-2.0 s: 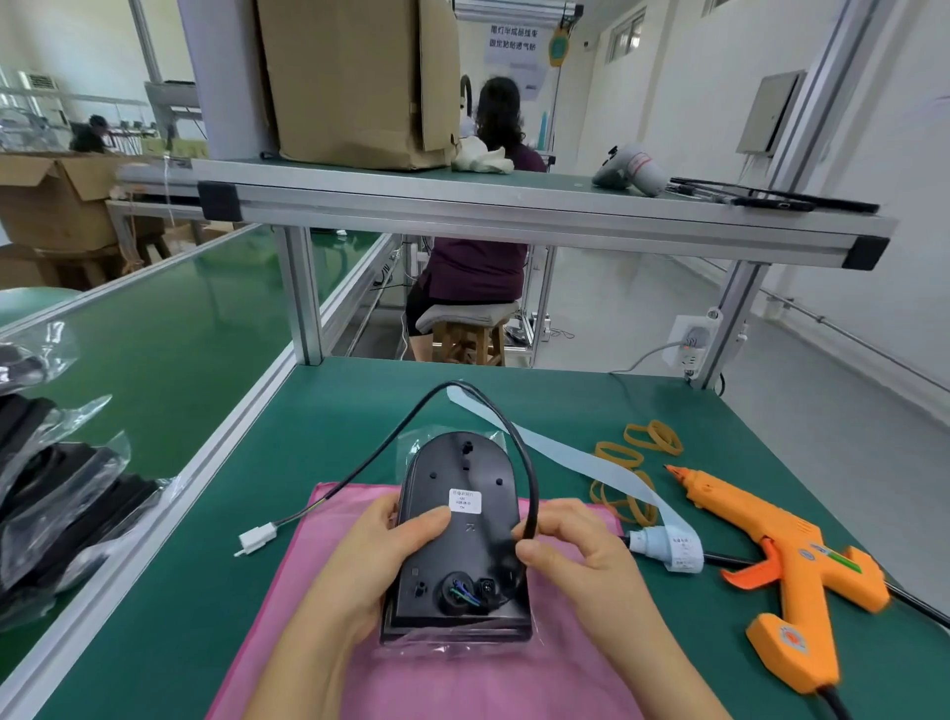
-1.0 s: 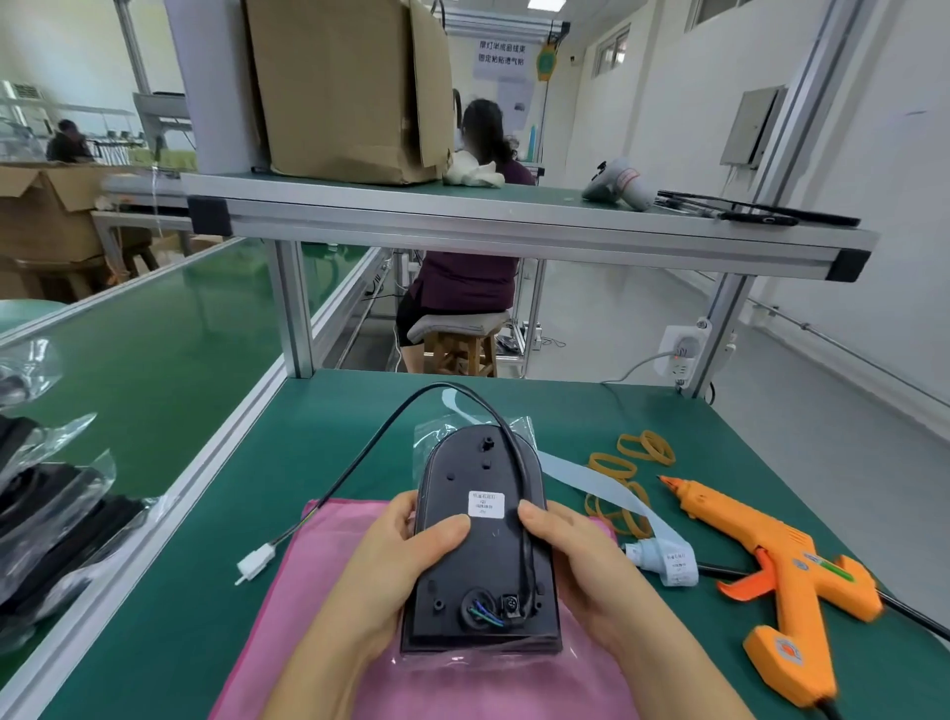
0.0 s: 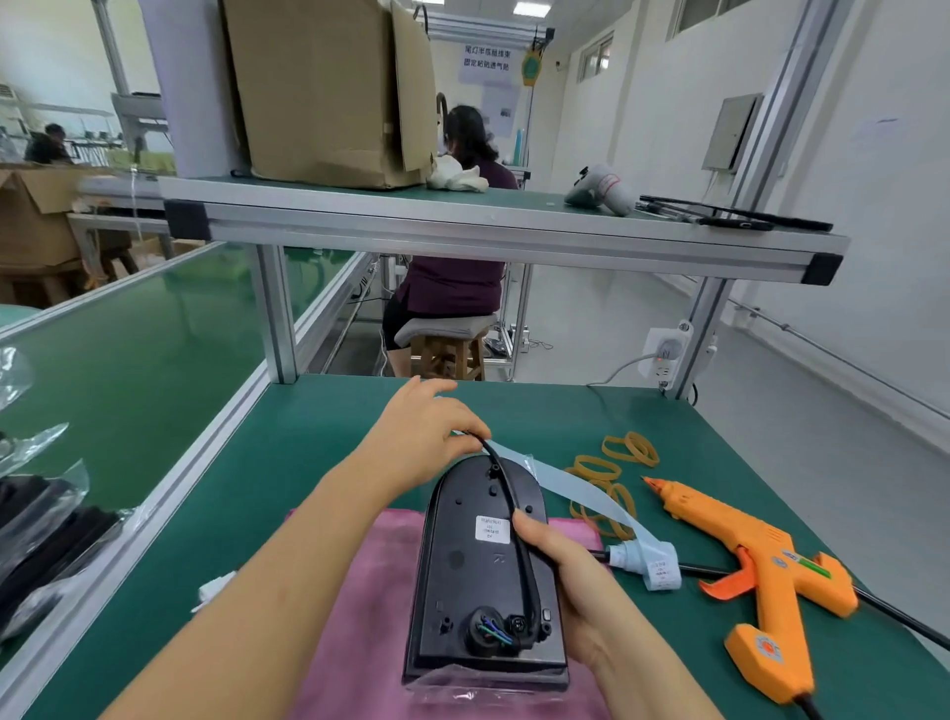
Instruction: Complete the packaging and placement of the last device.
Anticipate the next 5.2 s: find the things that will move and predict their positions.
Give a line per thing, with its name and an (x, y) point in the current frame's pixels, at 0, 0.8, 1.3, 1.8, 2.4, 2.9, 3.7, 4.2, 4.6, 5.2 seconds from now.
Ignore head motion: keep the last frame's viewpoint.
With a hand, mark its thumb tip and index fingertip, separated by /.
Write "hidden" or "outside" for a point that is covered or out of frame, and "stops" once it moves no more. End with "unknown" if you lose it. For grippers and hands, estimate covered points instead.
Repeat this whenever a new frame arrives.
black device with cable: (487, 574) (481, 547) (478, 547) (487, 546) (481, 547) (467, 512) (463, 515) (471, 515) (484, 536) (498, 574)
left hand: (483, 434)/(492, 428) (473, 457)/(453, 464) (465, 475)/(452, 479) (477, 503)/(466, 462) (470, 527)/(473, 522) (452, 495)/(456, 503) (447, 501)/(451, 498) (454, 513)/(454, 497) (469, 532)/(471, 512) (490, 569)/(472, 513)
right hand: (501, 529)/(475, 537) (497, 500)/(470, 511) (495, 501)/(467, 510) (508, 494)/(480, 509) (506, 495)/(488, 506) (464, 625)/(463, 593) (553, 540)/(542, 518) (534, 515)/(512, 497) (530, 517)/(517, 478) (514, 543)/(495, 533)

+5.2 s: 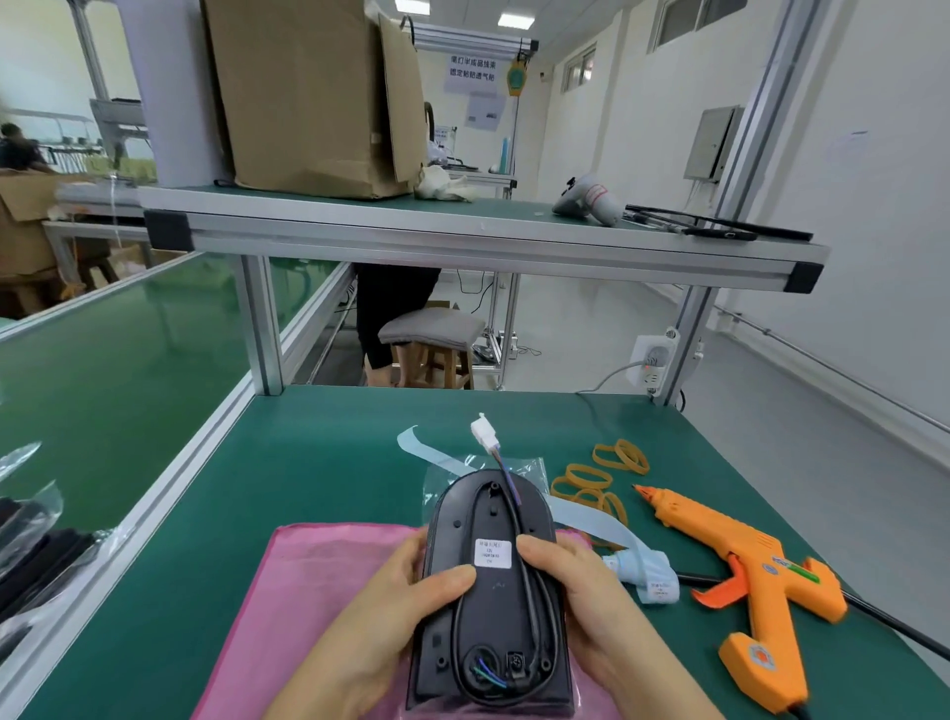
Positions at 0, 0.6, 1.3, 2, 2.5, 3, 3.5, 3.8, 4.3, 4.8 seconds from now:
black device with cable: (491, 591) (494, 593) (447, 558) (486, 582) (464, 588) (477, 594) (487, 601) (481, 609) (503, 599) (528, 594)
tan rubber band: hidden hidden hidden (421, 398) (441, 428) (464, 464) (490, 506) (459, 501) (459, 514) (546, 536)
left hand: (484, 587)/(464, 528) (535, 484)/(540, 480) (600, 483)/(595, 480) (423, 379)/(410, 389) unknown
right hand: (507, 558)/(488, 547) (502, 556)/(491, 562) (638, 513)/(650, 462) (501, 566)/(486, 550) (479, 584)/(467, 508) (502, 595)/(472, 552) (517, 608)/(480, 587) (500, 607)/(483, 598) (526, 600)/(516, 585) (526, 573)/(517, 566)

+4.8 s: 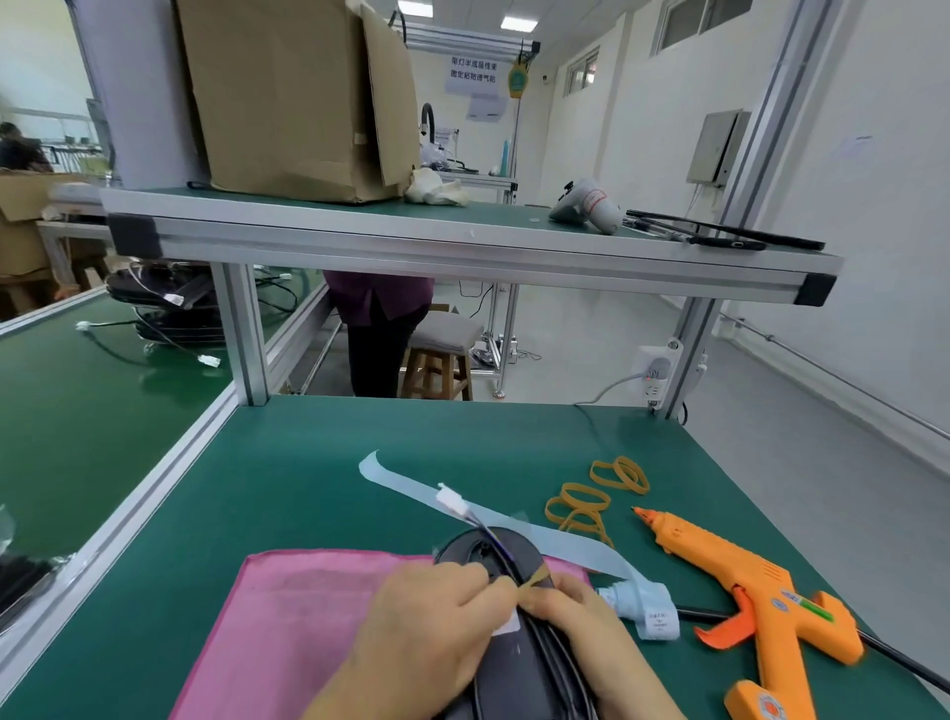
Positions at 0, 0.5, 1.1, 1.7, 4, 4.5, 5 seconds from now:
black device with cable: (515, 638) (500, 612) (477, 622) (472, 633) (471, 609) hidden hidden
tan rubber band: (534, 578) (500, 562) (501, 553) (490, 575) (484, 582) hidden hidden
left hand: (487, 589)/(493, 597) (448, 599)/(434, 604) (464, 579)/(422, 521) (467, 587)/(452, 546) (442, 592)/(427, 544) unknown
right hand: (514, 616)/(504, 604) (518, 572)/(520, 566) (479, 588)/(503, 557) (516, 555)/(521, 559) (490, 632)/(493, 570) unknown

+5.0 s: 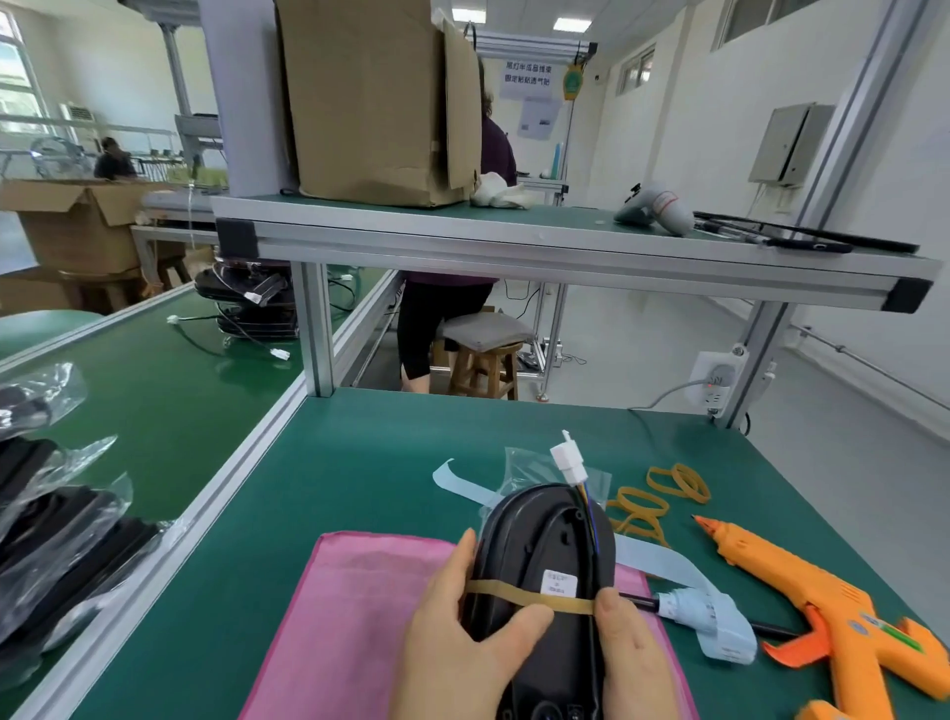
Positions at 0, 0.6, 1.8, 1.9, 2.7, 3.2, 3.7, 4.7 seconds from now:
black device with cable: hidden (523, 605) (508, 604) (506, 607) (550, 556) (492, 575) (542, 610) (590, 574)
tan rubber band: hidden (526, 581) (522, 568) (521, 569) (563, 554) (486, 565) (537, 609) hidden
tan rubber band: (641, 500) (641, 500) (641, 500) (641, 500) (641, 500) (641, 500) (641, 500) (667, 483)

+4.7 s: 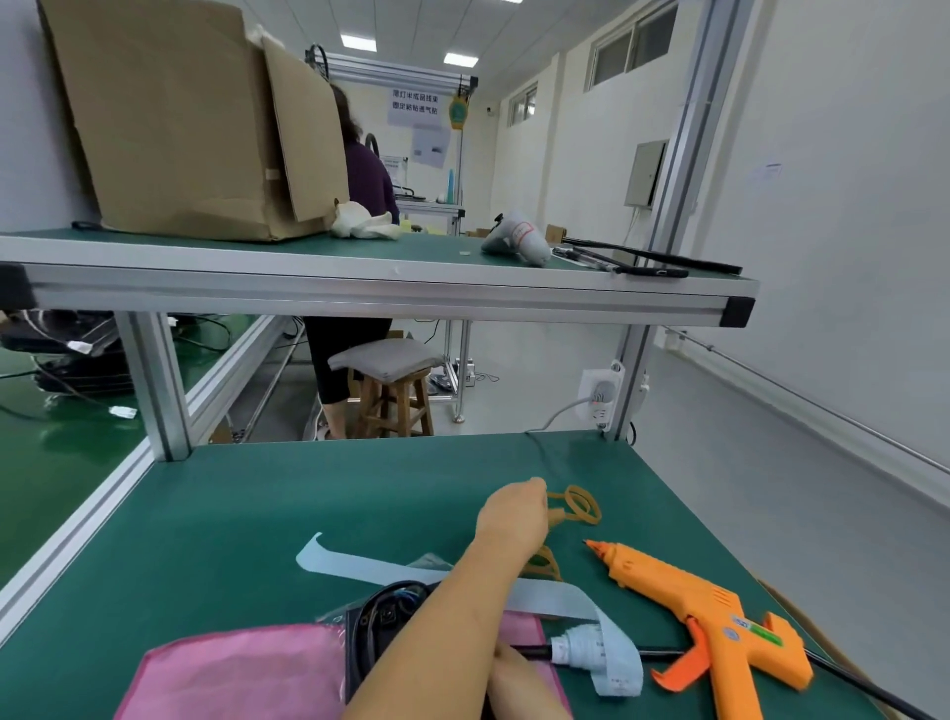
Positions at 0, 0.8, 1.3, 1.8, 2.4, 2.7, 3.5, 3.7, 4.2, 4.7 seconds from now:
black device with cable: (488, 624) (398, 703) outside outside outside outside outside outside outside outside
tan rubber band: hidden (410, 714) outside outside outside outside outside outside outside outside
tan rubber band: (555, 512) (260, 546) (313, 568) (379, 595) (384, 600) (387, 603) (388, 633) (411, 651) (368, 639) (390, 628)
left hand: (535, 498)/(533, 500) (246, 546)/(253, 555) (360, 546)/(351, 550) (382, 582)/(375, 576) (384, 611)/(385, 623) (398, 568)/(390, 591) (395, 601)/(373, 608) (399, 622)/(376, 631) (301, 599)/(280, 661) (311, 595)/(294, 673)
right hand: (559, 622)/(566, 562) (422, 668)/(415, 641) outside/(378, 619) (360, 716)/(362, 602) outside/(392, 661) outside/(366, 665) outside/(393, 677) (391, 717)/(405, 670) outside/(420, 666) outside/(439, 664)

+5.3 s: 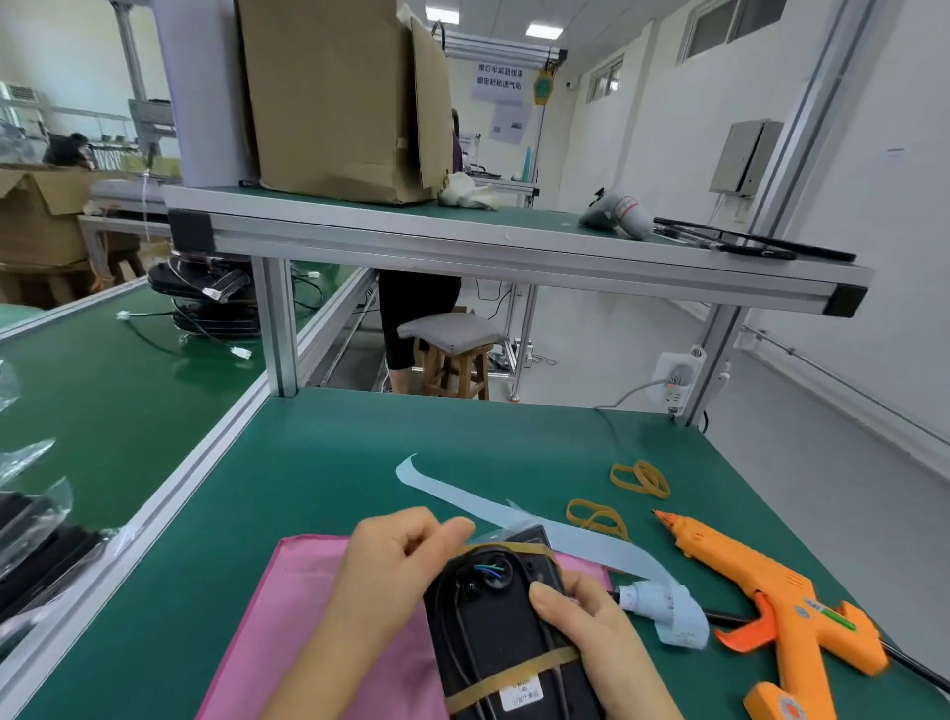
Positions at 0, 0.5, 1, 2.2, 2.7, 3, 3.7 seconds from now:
black device with cable: (505, 638) (519, 622) (532, 624) (489, 623) (491, 627) (494, 628) (500, 613)
tan rubber band: (512, 677) (516, 644) (532, 638) (483, 646) (490, 642) (501, 640) (501, 594)
tan rubber band: (517, 548) (533, 542) (521, 556) (503, 553) (504, 562) (507, 566) (499, 539)
left hand: (474, 525)/(425, 564) (511, 533)/(465, 566) (467, 588)/(448, 596) (444, 567)/(412, 508) (458, 568)/(404, 510) (475, 565)/(399, 493) (438, 557)/(479, 552)
right hand: (515, 610)/(526, 592) (535, 576)/(525, 575) (557, 576)/(545, 572) (507, 592)/(539, 540) (519, 581)/(553, 596) (534, 586)/(548, 576) (553, 560)/(504, 561)

